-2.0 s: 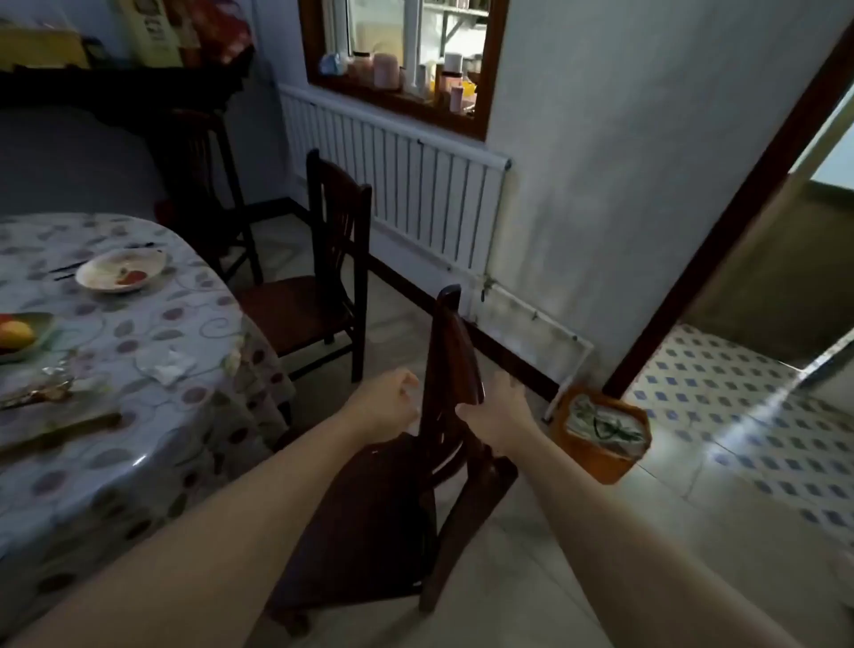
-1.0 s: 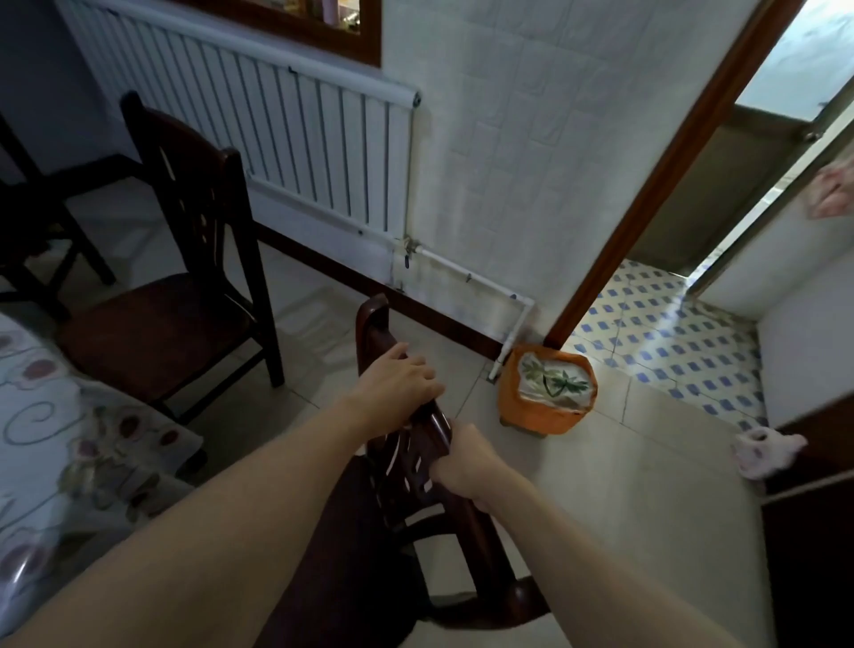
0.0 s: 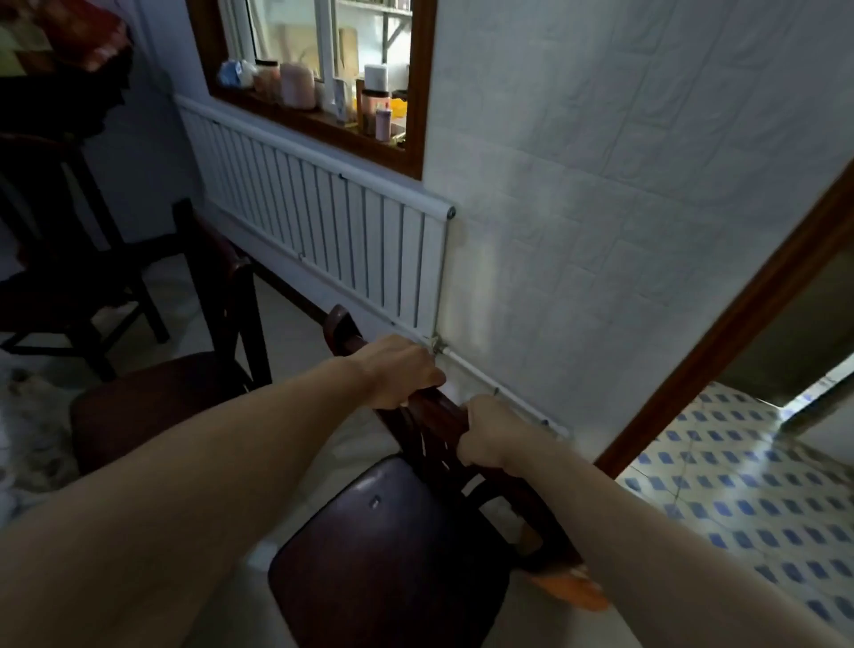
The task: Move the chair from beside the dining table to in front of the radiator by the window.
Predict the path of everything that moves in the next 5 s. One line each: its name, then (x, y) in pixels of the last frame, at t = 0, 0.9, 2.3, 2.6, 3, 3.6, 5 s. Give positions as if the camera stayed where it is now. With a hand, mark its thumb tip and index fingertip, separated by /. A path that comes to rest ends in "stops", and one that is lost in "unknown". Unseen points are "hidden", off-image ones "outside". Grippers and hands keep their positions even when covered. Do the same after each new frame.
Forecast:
dark wooden chair: (434, 492) (489, 362) (439, 320) stops
left hand: (411, 388)/(429, 377) (482, 291)/(488, 284) (485, 280)/(498, 255) (410, 287)/(419, 256) (286, 303)/(294, 262) (179, 294)/(185, 253) (204, 229)/(208, 234)
right hand: (459, 446)/(458, 432) (522, 316)/(513, 316) (512, 285)/(517, 261) (451, 292)/(454, 266) (331, 313)/(340, 285) (220, 285)/(232, 247) (205, 252)/(218, 246)

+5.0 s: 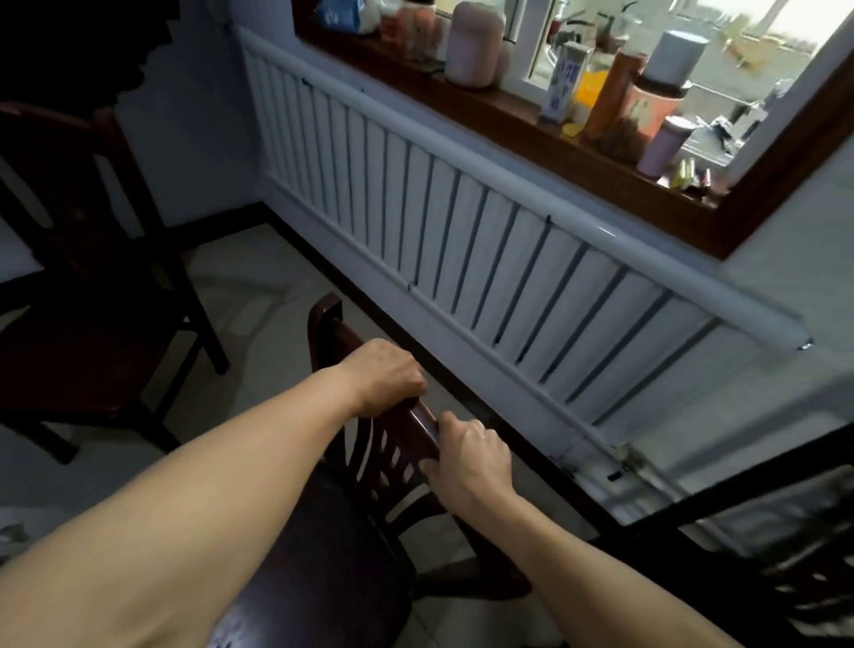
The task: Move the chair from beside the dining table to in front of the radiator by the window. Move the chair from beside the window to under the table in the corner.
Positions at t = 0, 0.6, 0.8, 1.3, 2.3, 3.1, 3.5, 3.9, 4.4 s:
dark wooden chair: (374, 501) (438, 442) (476, 412) (527, 376) (534, 377) (487, 338) stops
left hand: (407, 386)/(409, 390) (452, 328)/(458, 333) (503, 302)/(505, 308) (573, 263)/(577, 267) (589, 274)/(598, 255) (445, 280)/(452, 236) (249, 282)/(251, 229) (36, 297)/(24, 235) outside
right hand: (423, 450)/(439, 429) (486, 393)/(498, 369) (537, 357)/(544, 334) (600, 304)/(602, 289) (609, 311)/(622, 279) (490, 297)/(491, 255) (307, 296)/(309, 239) (122, 292)/(124, 234) (9, 223)/(10, 165)

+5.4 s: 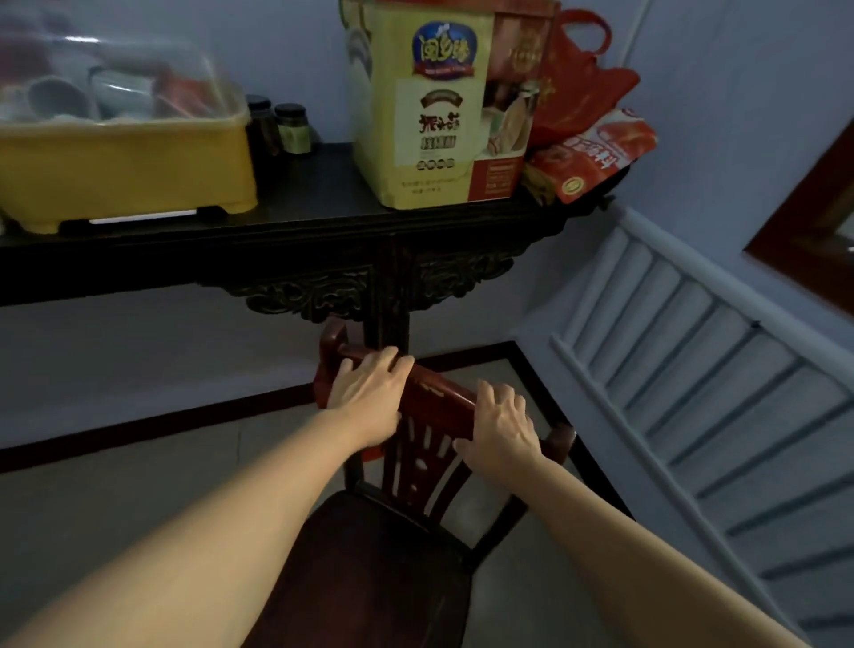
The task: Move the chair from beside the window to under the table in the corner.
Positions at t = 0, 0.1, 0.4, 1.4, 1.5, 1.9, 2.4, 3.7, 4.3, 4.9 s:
dark wooden chair: (407, 508) (411, 506) (409, 517) (553, 598) (581, 613) outside outside outside outside outside
left hand: (394, 409)/(409, 347) (392, 393)/(406, 336) (407, 391)/(408, 371) (648, 521)/(666, 506) (695, 544)/(712, 527) outside outside outside outside (567, 484)/(552, 419)
right hand: (455, 438)/(479, 381) (446, 426)/(472, 379) (459, 414)/(474, 395) (729, 624)/(741, 580) outside/(799, 607) outside outside outside outside (658, 522)/(653, 449)

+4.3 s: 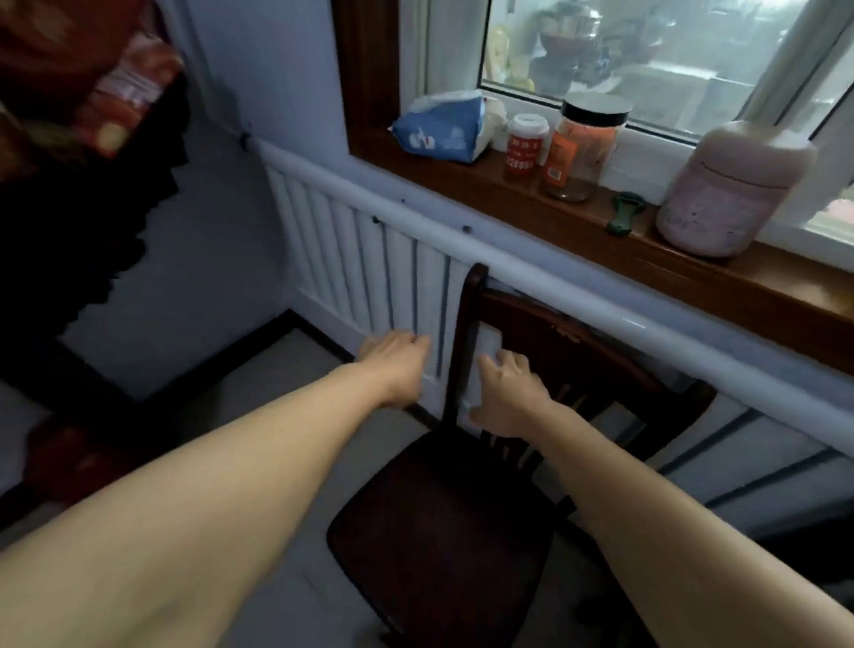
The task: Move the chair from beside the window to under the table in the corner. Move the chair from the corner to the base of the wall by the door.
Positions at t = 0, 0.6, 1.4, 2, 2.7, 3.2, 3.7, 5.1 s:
left hand: (419, 381)/(426, 339) (70, 484)/(53, 421) outside unknown
right hand: (464, 409)/(477, 356) (180, 468)/(185, 396) outside unknown

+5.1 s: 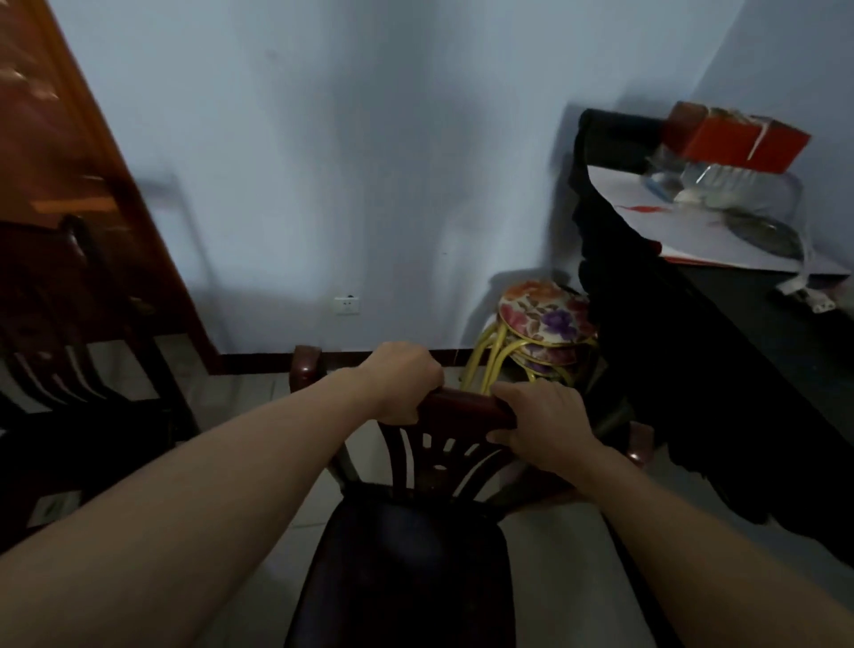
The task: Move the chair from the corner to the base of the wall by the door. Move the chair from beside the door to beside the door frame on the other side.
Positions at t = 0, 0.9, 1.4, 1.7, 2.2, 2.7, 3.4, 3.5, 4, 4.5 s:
dark wooden chair: (430, 494) (432, 333) (422, 305) (423, 296) (420, 287) (422, 282) (410, 265) stops
left hand: (418, 408)/(425, 392) (420, 236)/(421, 232) (406, 198)/(408, 198) (407, 191)/(410, 188) (406, 185)/(410, 179) (406, 180)/(412, 170) (375, 191)/(379, 173) (363, 191)/(363, 172) (248, 210)/(239, 185) (67, 261)/(47, 232)
right hand: (482, 430)/(487, 403) (470, 247)/(472, 231) (450, 211)/(451, 198) (446, 203)/(445, 193) (440, 201)/(438, 189) (441, 195)/(442, 183) (420, 200)/(405, 170) (408, 200)/(391, 169) (300, 215)/(280, 175) (149, 252)/(113, 200)

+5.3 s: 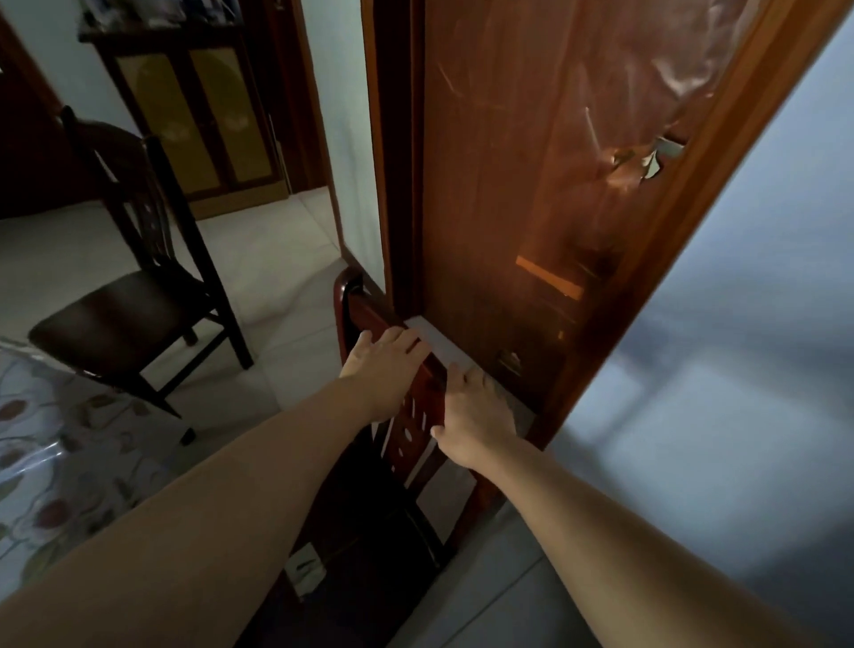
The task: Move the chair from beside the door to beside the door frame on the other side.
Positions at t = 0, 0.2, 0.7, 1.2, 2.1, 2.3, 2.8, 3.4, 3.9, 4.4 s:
dark wooden chair with seat sticker: (394, 481) (395, 472) (393, 518) (459, 584) (644, 556) (655, 537) (658, 527) (657, 529) (646, 546) (646, 546)
left hand: (398, 390)/(428, 332) (409, 366)/(428, 339) (414, 397)/(428, 402) (494, 486)/(524, 487) (767, 449)/(794, 449) (789, 426)/(830, 429) (775, 416)/(804, 404) (729, 410)/(767, 379) (626, 442)/(638, 389) (424, 458)/(411, 368)
right hand: (428, 425)/(450, 365) (426, 405)/(443, 374) (419, 465)/(437, 429) (515, 589)/(538, 522) (832, 514)/outside (841, 489)/outside (835, 470)/outside (807, 486)/outside (703, 501)/(745, 430) (490, 477)/(513, 391)

